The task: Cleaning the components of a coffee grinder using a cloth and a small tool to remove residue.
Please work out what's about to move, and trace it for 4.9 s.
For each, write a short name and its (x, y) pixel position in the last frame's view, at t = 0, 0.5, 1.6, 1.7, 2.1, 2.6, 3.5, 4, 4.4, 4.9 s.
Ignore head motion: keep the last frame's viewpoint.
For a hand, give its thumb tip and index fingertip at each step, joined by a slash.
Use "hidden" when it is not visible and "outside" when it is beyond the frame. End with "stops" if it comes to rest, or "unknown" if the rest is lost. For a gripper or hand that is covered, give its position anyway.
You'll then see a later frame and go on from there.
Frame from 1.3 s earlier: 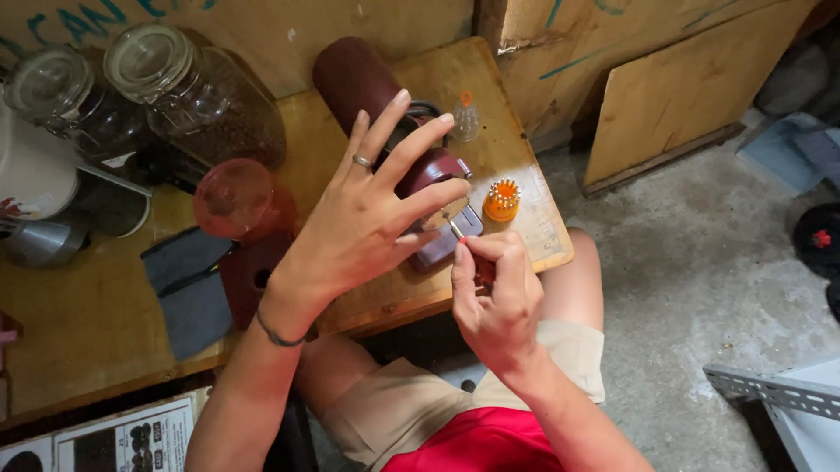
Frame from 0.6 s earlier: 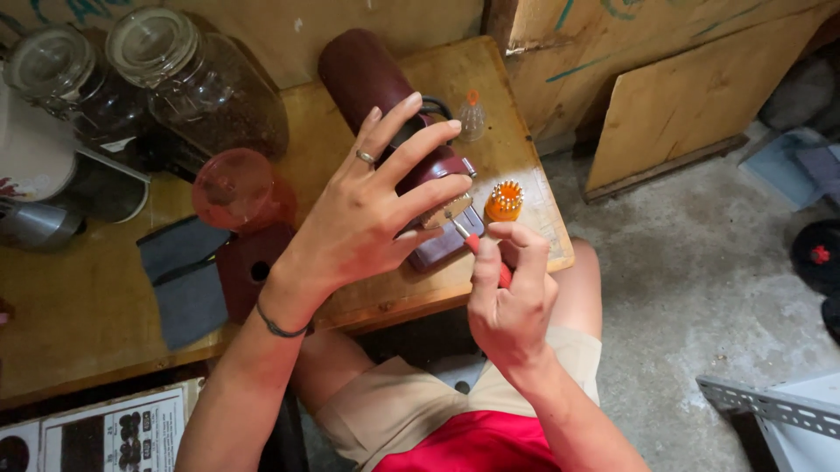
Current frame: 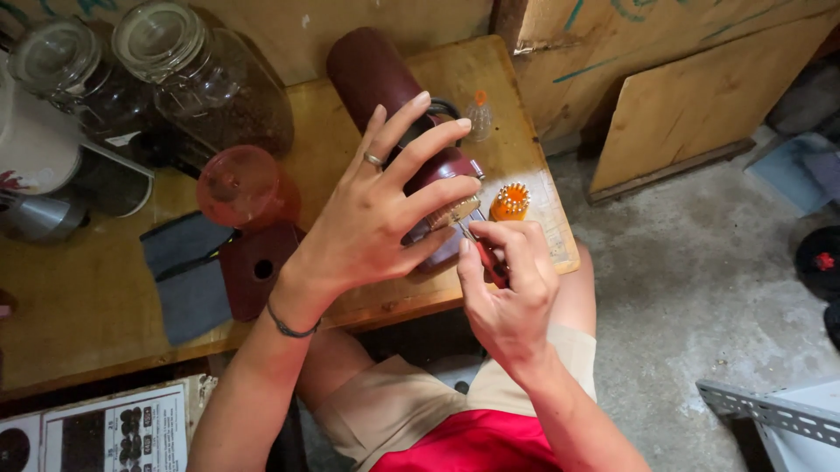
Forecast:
small red-handled screwdriver: (487, 258) (485, 255) (479, 252) (481, 251) (484, 248) (486, 250) (538, 240) (539, 244) (558, 232) (540, 203)
tiny dark screw: (455, 218) hidden hidden hidden hidden hidden hidden (517, 231) (518, 222) (518, 222)
right hand: (467, 241)/(473, 229) (465, 230)/(468, 225) (456, 222)/(459, 227) (454, 223)/(460, 228) (454, 217)/(462, 228) (459, 222)/(466, 233) (519, 229)/(527, 232) (518, 236)/(528, 240) (536, 223)/(536, 212) (502, 208)/(509, 193)

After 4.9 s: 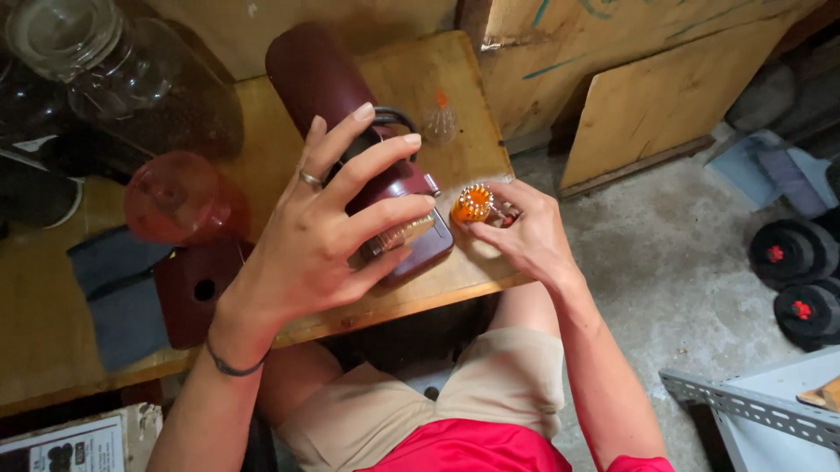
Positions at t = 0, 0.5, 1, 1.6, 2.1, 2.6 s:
small red-handled screwdriver: (504, 216) (509, 134) (482, 82) (509, 96) (499, 204) (479, 213)
orange screwdriver bit holder: (472, 205) (486, 120) (460, 73) (450, 83) stops
right hand: (465, 221)/(472, 205) (478, 140)/(493, 111) (450, 89)/(465, 56) (482, 90)/(503, 84) (477, 200)/(472, 194) (456, 205)/(457, 193)

